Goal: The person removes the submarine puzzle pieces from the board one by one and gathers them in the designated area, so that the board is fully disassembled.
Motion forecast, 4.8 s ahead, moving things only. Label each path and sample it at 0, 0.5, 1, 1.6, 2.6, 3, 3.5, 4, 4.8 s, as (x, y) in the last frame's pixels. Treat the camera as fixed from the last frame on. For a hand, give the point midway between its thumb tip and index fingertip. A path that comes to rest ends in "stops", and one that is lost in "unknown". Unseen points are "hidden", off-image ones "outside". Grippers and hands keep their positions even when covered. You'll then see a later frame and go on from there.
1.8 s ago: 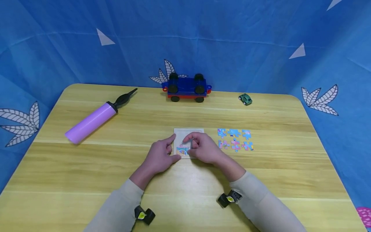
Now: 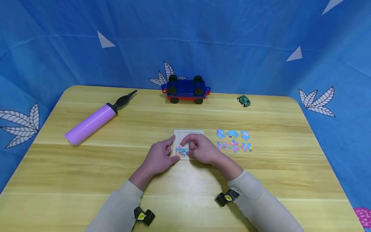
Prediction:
blue and orange corner puzzle piece: (180, 152) (180, 152) (180, 151) (180, 151) (179, 150) (179, 149) (182, 149) (192, 152) (209, 155)
right hand: (185, 150) (185, 149) (185, 150) (184, 151) (183, 150) (184, 149) (187, 150) (196, 152) (213, 156)

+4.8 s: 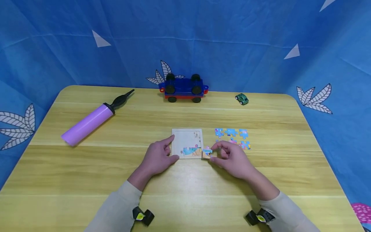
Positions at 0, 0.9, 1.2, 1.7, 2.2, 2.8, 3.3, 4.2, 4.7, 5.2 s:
blue and orange corner puzzle piece: (208, 153) (220, 159) (221, 159) (222, 159) (222, 159) hidden hidden hidden hidden hidden
right hand: (211, 154) (224, 160) (225, 159) (226, 160) (223, 156) (204, 150) (195, 150) (194, 151) stops

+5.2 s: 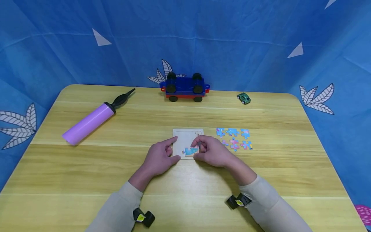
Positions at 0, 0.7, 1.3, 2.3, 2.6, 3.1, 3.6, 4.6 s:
light blue edge puzzle piece: (190, 152) (190, 152) (190, 151) (192, 151) (196, 152) (210, 154) (224, 156) (238, 159)
right hand: (194, 152) (194, 153) (194, 150) (195, 150) (200, 151) (213, 154) (227, 156) (240, 159)

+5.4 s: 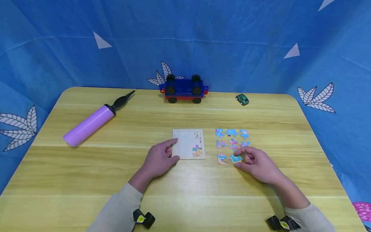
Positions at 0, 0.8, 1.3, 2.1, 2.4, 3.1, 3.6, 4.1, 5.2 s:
orange and pink corner puzzle piece: (197, 152) (197, 152) (197, 152) (197, 151) (196, 151) (195, 149) (195, 148) (199, 151) (220, 156)
right hand: (235, 159) (227, 159) (218, 155) (200, 149) (199, 147) (197, 149) (197, 148) (202, 151) (223, 156)

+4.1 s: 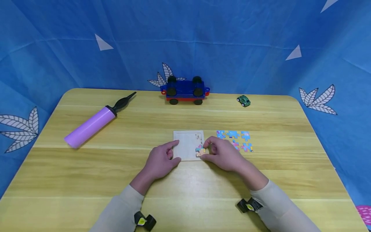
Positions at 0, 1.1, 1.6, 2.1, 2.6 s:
orange and pink corner puzzle piece: (201, 152) (221, 158) (235, 159) (247, 161) (250, 160)
right hand: (203, 152) (224, 158) (237, 160) (249, 161) (253, 160)

